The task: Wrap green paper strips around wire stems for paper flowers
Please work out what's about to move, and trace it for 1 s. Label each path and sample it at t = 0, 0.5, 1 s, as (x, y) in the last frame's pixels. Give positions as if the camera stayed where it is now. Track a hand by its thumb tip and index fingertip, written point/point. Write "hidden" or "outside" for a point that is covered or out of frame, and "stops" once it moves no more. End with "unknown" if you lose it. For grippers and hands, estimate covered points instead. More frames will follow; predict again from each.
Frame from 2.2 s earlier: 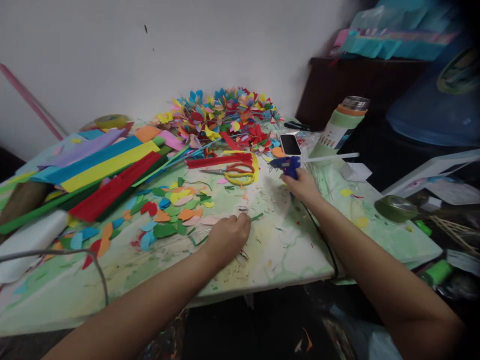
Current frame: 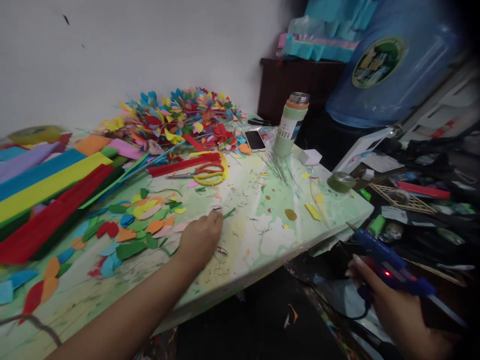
blue hot glue gun: (389, 266) (363, 229) (374, 212)
right hand: (351, 260)/(353, 264) (340, 227)/(341, 226) (328, 214)/(329, 221)

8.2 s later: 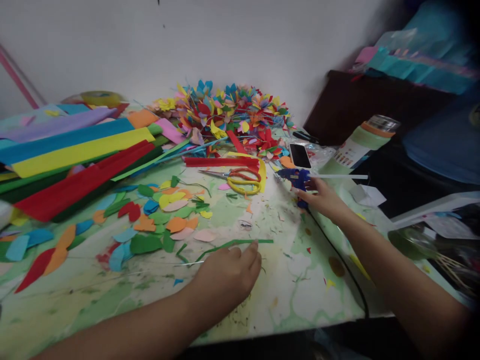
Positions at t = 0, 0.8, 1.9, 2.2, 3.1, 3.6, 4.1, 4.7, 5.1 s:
thin wire stem: (193, 263) (195, 320) (265, 253) (265, 253) hidden hidden (261, 258) stops
left hand: (244, 262)/(255, 256) (255, 261)/(262, 252) (268, 266)/(269, 253) (269, 268)/(271, 256) unknown
right hand: (295, 189)/(301, 180) (288, 272)/(281, 278) (290, 278)/(282, 277) (293, 280)/(284, 272) (287, 283)/(273, 272) (284, 285)/(271, 259) (286, 279)/(272, 254) (297, 276)/(288, 272) (295, 272)/(286, 271)

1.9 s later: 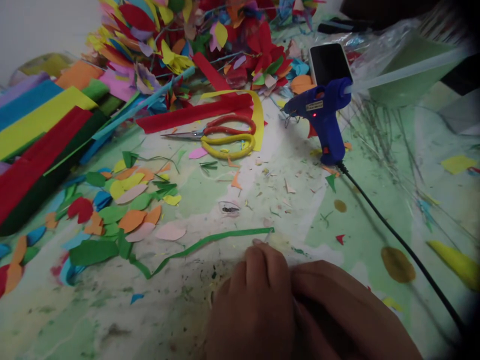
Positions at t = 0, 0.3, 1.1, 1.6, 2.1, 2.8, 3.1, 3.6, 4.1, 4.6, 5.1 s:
right hand: (299, 300)/(284, 300) (306, 303)/(287, 292) (295, 298)/(272, 281) (290, 300)/(268, 261) (292, 296)/(268, 258) (313, 293)/(297, 284) (310, 282)/(297, 274) (308, 287)/(302, 281) (307, 289)/(293, 272) (307, 288)/(293, 272) (319, 272)/(301, 262)

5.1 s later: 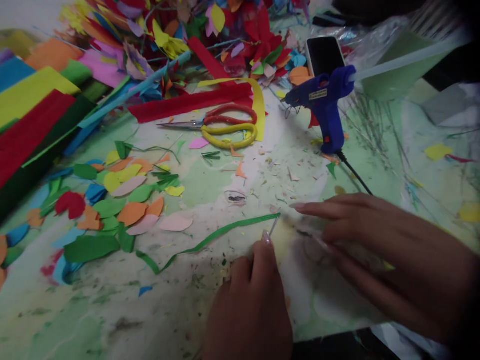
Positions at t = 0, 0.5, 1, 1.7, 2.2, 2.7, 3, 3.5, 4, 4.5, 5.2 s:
narrow green paper strip: (211, 237) (194, 235) hidden hidden hidden hidden hidden hidden hidden hidden hidden
thin wire stem: (272, 229) (247, 224) hidden hidden hidden hidden hidden hidden hidden hidden hidden
left hand: (257, 283)/(266, 240) (226, 295)/(246, 247) unknown
right hand: (329, 248)/(312, 242) (310, 230)/(308, 252) unknown

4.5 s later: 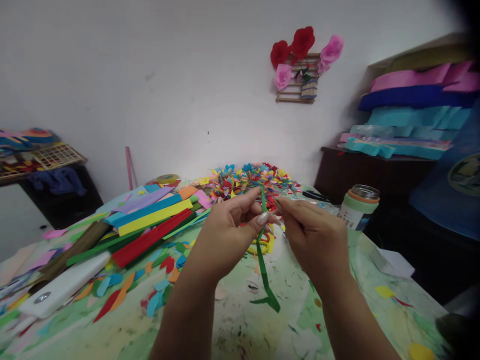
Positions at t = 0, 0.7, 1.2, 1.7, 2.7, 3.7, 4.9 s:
narrow green paper strip: (260, 255) (259, 257) (259, 259) (260, 268) (262, 265) stops
thin wire stem: (276, 201) (277, 200) (280, 200) (285, 205) (285, 210) (290, 253) (286, 200)
left hand: (273, 217)/(269, 189) (276, 219)/(275, 188) (276, 221)/(275, 188) (281, 232)/(288, 197) (277, 231)/(293, 195) (273, 228)/(287, 194) (283, 228)/(286, 196)
right hand: (286, 209)/(268, 201) (281, 208)/(276, 199) (286, 208)/(279, 200) (286, 208)/(282, 217) (285, 207)/(275, 230) (286, 202)/(281, 219) (294, 212)/(285, 201)

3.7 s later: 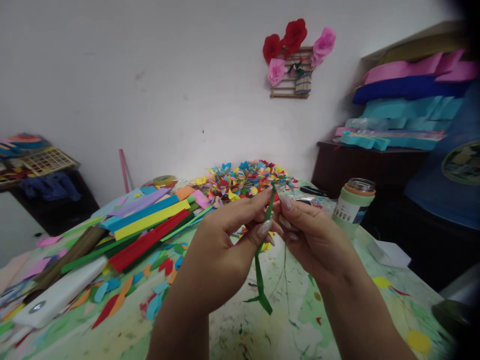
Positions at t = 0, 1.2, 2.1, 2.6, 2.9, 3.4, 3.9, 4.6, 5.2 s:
narrow green paper strip: (258, 266) (259, 264) (268, 247) (272, 237) (268, 267) (270, 264) (261, 279) (269, 260) (263, 272)
thin wire stem: (285, 250) (280, 196) hidden hidden (281, 204) stops
right hand: (280, 198)/(276, 216) (289, 208)/(279, 197) unknown

